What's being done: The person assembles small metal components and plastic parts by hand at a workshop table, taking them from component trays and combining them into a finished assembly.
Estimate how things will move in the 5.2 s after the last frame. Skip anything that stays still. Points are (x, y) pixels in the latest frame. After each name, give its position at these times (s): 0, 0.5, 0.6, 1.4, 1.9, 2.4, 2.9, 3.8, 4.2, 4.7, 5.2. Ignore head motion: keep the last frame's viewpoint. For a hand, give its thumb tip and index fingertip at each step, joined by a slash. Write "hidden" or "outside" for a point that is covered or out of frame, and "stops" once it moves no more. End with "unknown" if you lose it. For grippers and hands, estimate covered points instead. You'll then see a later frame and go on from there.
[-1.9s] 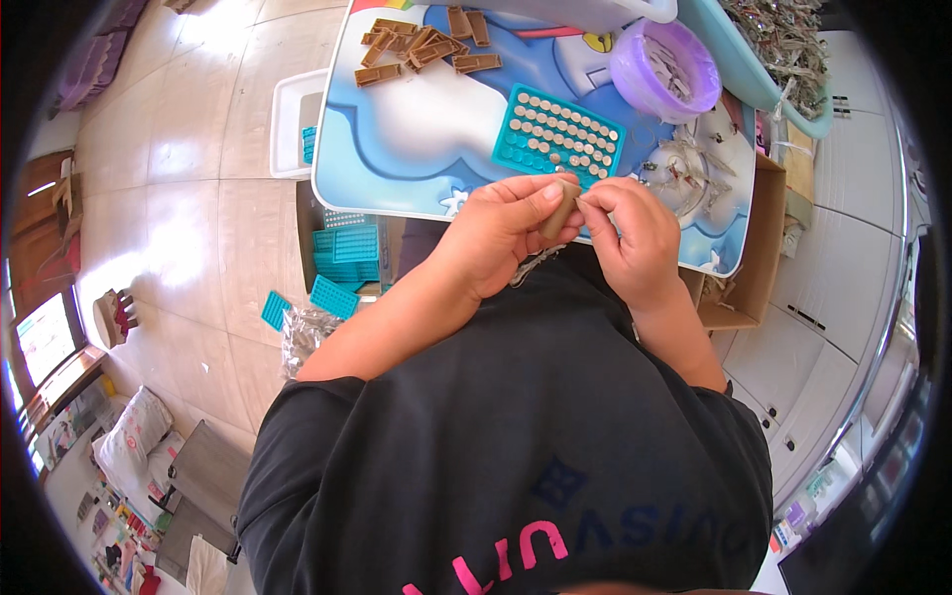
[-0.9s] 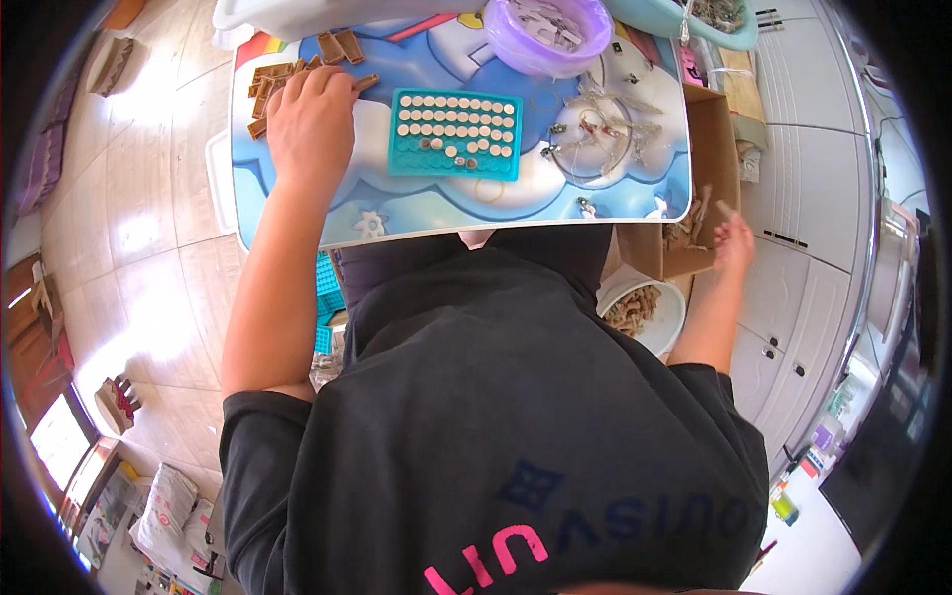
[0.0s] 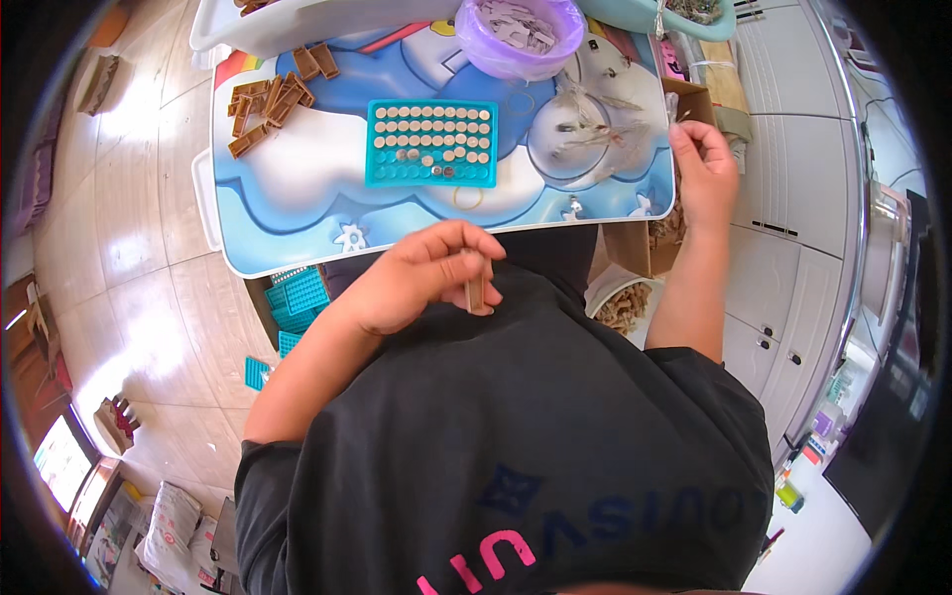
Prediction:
brown plastic housing half: (476, 290) (439, 253) (433, 251) hidden hidden (412, 228) (414, 231) (404, 208) (420, 212) (433, 223) (429, 227)
LED wire bundle with metal contact: hidden (595, 153) (589, 156) (696, 79) (496, 267) (442, 203) (446, 269) (462, 315) (445, 292) (436, 282) (428, 285)
left hand: (479, 259)/(495, 261) (461, 214)/(476, 226) (449, 215)/(464, 226) (444, 218)/(459, 224) (456, 189)/(469, 182) (450, 215)/(439, 211) (450, 218)/(445, 210) (385, 176)/(401, 147) (400, 186)/(420, 163) (410, 193)/(440, 172) (407, 194)/(443, 178)
right hand: (668, 129)/(669, 131) (607, 153)/(613, 147) (606, 159)/(610, 155) (718, 83)/(716, 81) (501, 198)/(505, 202) (467, 201)/(466, 185) (461, 214)/(462, 196) (435, 245)/(433, 239) (452, 208)/(452, 200) (446, 196)/(443, 184) (444, 197)/(440, 189)

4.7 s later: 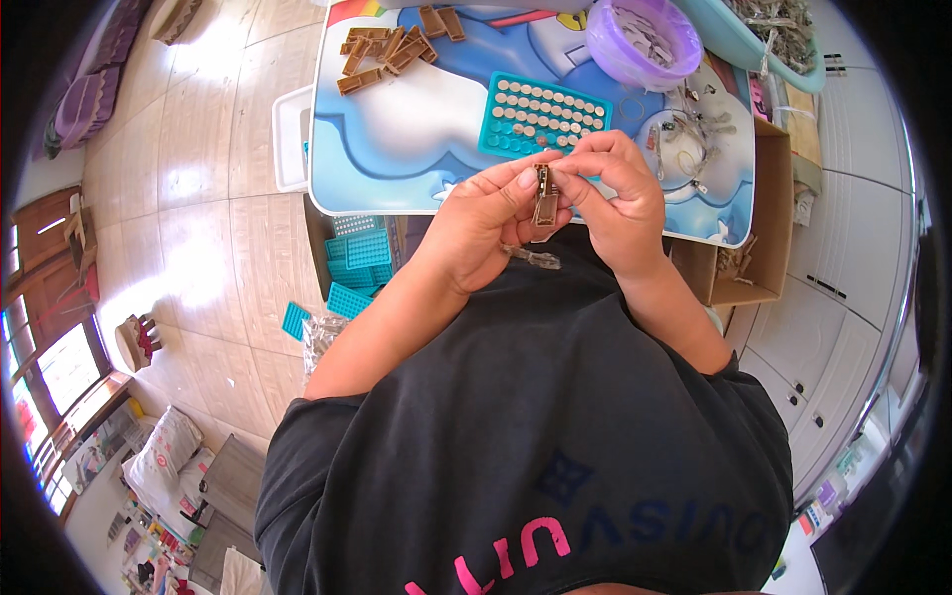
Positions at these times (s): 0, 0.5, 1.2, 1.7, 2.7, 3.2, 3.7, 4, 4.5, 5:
brown plastic housing half: (544, 199) (542, 202) (516, 167) (514, 167) (511, 187) (499, 171) stops
LED wire bundle with metal contact: (533, 257) (526, 258) (507, 221) (532, 234) (524, 225) (490, 226) stops
silver button battery: hidden hidden hidden hidden hidden hidden (540, 136) (513, 149) (507, 150) (504, 158)
left hand: (527, 166)/(555, 155) (526, 166)/(559, 160) (503, 148)/(509, 137) (496, 146)/(508, 138) (505, 166)/(522, 151) (481, 151)/(498, 145) (484, 149)/(501, 144) stops
right hand: (560, 177)/(562, 165) (559, 177)/(559, 169) (521, 215)/(543, 178) (537, 211)/(540, 188) (535, 161)/(538, 153) (562, 156)/(565, 145) (549, 145)/(553, 138) (525, 155)/(526, 143) (520, 158)/(518, 145) (518, 168)/(512, 152)

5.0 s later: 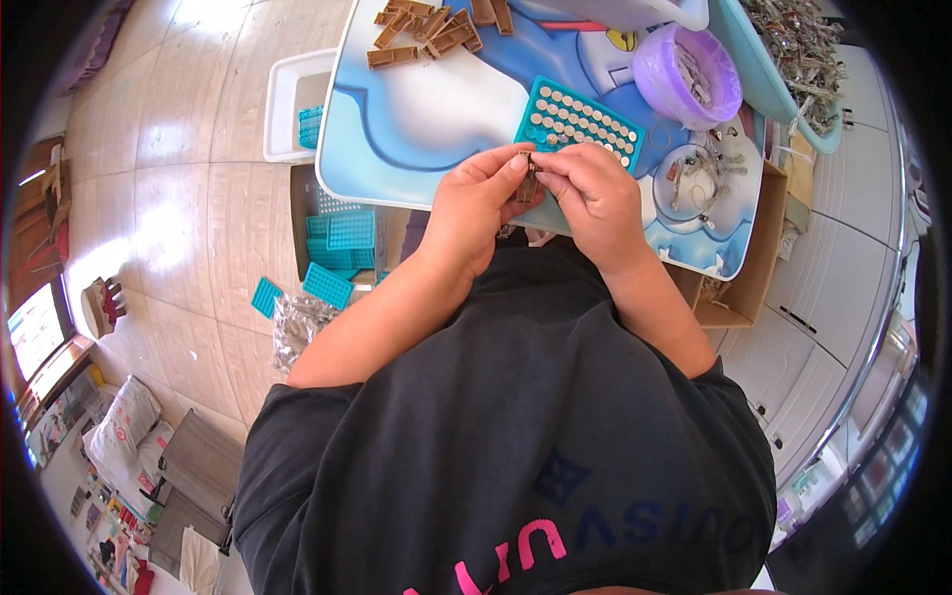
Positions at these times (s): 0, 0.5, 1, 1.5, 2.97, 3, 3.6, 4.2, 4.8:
brown plastic housing half: (528, 180) (529, 178) (528, 177) (528, 177) (525, 176) (524, 177) (503, 175) (497, 168) (497, 163)
brown plastic cover half: (503, 16) (503, 16) (503, 16) (503, 16) (503, 16) (503, 16) (503, 16) (503, 16) (528, 12)
silver button battery: hidden (578, 164) (564, 156) (564, 159) (535, 156) (533, 157) hidden hidden hidden
left hand: (517, 156)/(533, 149) (519, 153)/(533, 149) (519, 153)/(533, 149) (518, 152)/(533, 150) (512, 151)/(534, 150) (512, 151)/(533, 151) (498, 148)/(516, 150) (487, 145)/(506, 143) (486, 138)/(505, 136)
right hand: (547, 178)/(545, 162) (598, 160)/(601, 148) (571, 161)/(581, 156) (572, 161)/(583, 155) (551, 159)/(562, 152) (547, 163)/(558, 155) (534, 120)/(541, 112) (508, 83)/(524, 78) (539, 25)/(550, 25)

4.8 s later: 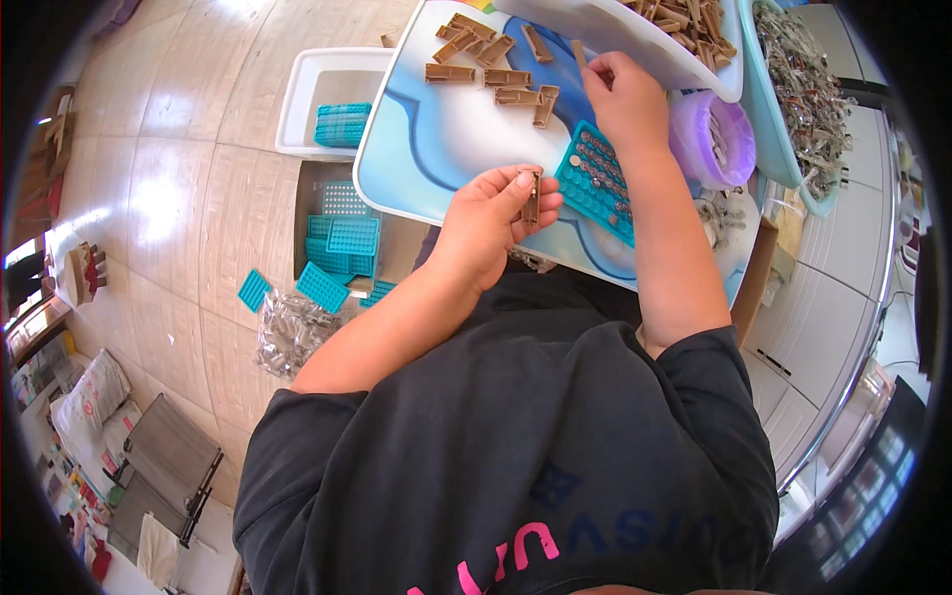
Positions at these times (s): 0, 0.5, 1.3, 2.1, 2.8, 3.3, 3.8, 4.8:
brown plastic housing half: (531, 196) (561, 209) (584, 232) (599, 243) (623, 238) (601, 232) (606, 242) (610, 242)
brown plastic cover half: (579, 55) (591, 193) (603, 242) (609, 241) (630, 235) (609, 230) (612, 242) (615, 243)
LED wire bundle with metal contact: (533, 262) (536, 263) (564, 281) hidden hidden hidden (577, 289) (577, 297)
small clear plastic pull tab: hidden hidden hidden hidden hidden hidden (738, 153) (636, 239)
left hand: (525, 172)/(541, 171) (561, 182)/(578, 189) (582, 199)/(604, 205) (610, 255)/(603, 206) (622, 233)/(621, 217) (612, 212)/(621, 203) (612, 215)/(623, 213) (616, 217)/(625, 216)
right hand: (586, 69)/(595, 71) (586, 226)/(598, 159) (592, 267)/(618, 211) (605, 264)/(623, 216) (644, 224)/(641, 205) (710, 130)/(705, 117) (745, 155)/(739, 142) (642, 244)/(665, 220)

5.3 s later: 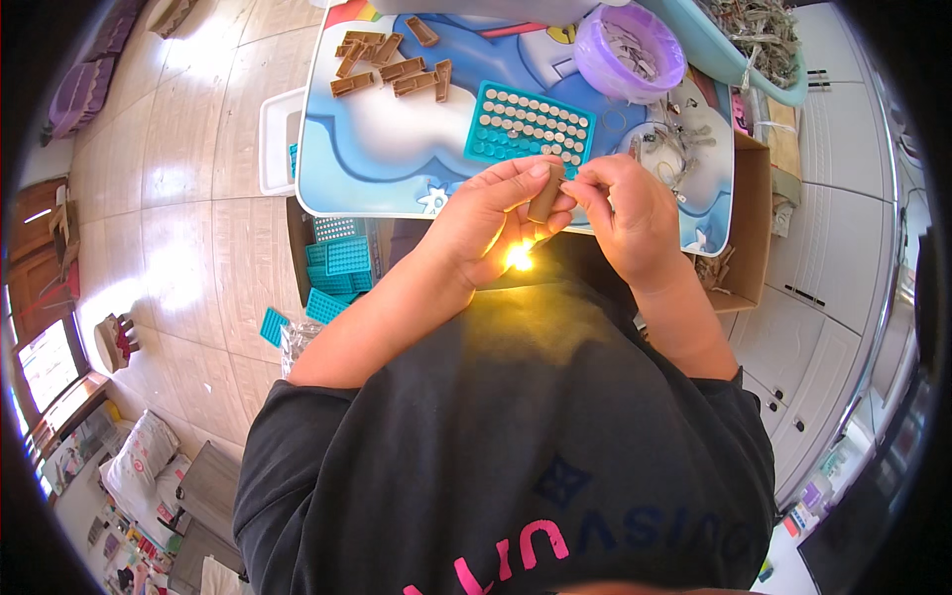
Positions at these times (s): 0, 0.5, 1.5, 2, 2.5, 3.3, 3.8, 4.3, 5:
brown plastic housing half: (543, 193) (545, 219) (552, 209) (554, 211) (564, 215) (570, 189) (788, 242) hidden hidden
brown plastic cover half: (546, 192) (548, 217) (555, 207) (557, 209) (565, 214) (569, 188) (788, 241) hidden hidden
LED wire bundle with metal contact: (519, 257) (515, 269) (522, 275) (523, 271) (518, 258) (715, 203) (771, 190) hidden hidden
small clear plastic pull tab: (565, 183) (566, 197) (574, 202) (575, 198) (586, 204) hidden hidden hidden hidden
brown plastic housing half: (415, 83) (415, 83) (415, 83) (415, 83) (415, 83) (415, 83) (415, 83) (394, 90) (550, 202)
left hand: (538, 165)/(563, 164) (547, 178)/(566, 182) (547, 176)/(572, 180) (546, 180)/(573, 182) (566, 177)/(582, 187) (563, 194)/(561, 195) (394, 105)/(394, 80) (383, 106)/(382, 97) (579, 162)/(590, 154)
right hand: (574, 188)/(592, 174) (563, 209)/(582, 180) (587, 204)/(596, 194) (583, 205)/(594, 197) (592, 194)/(578, 192) (598, 179)/(583, 171) (802, 259)/(790, 251) (682, 177)/(683, 153) (748, 133)/(744, 126)

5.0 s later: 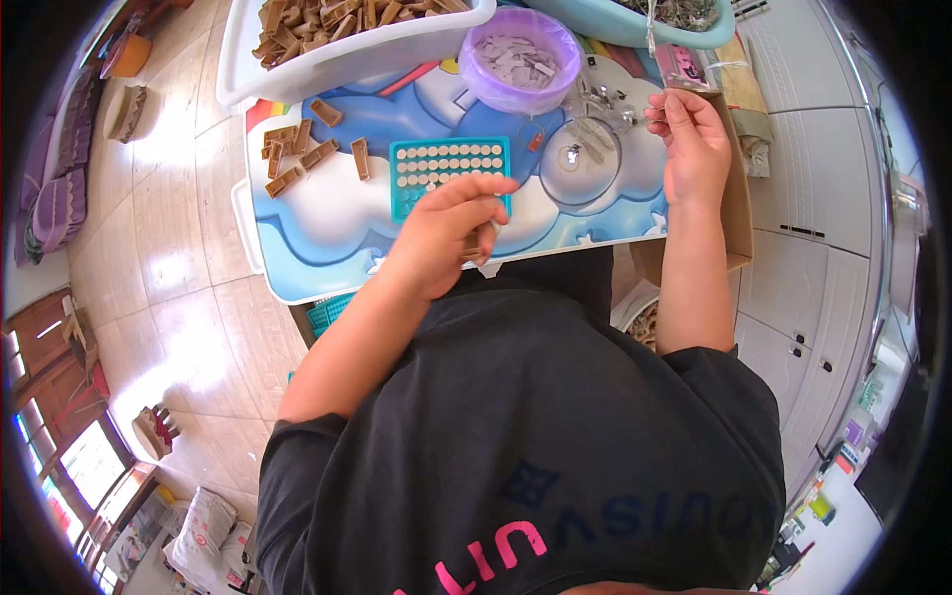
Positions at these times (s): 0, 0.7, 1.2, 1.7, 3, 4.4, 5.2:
brown plastic housing half: (473, 247) (550, 195) (595, 166) (593, 153) (507, 253) (472, 267) (478, 219)
LED wire bundle with metal contact: (632, 116) (621, 133) (624, 127) (643, 118) (537, 205) (516, 246) (498, 245)
left hand: (494, 198)/(507, 183) (621, 130)/(614, 121) (617, 126)/(610, 123) (622, 158)/(608, 153) (525, 192)/(531, 193) (475, 199)/(491, 201) (461, 197)/(476, 179)
right hand: (672, 98)/(667, 91) (655, 109)/(652, 91) (629, 143)/(622, 140) (647, 120)/(642, 116) (548, 214)/(551, 193) (507, 253)/(511, 209) (489, 263)/(496, 229)

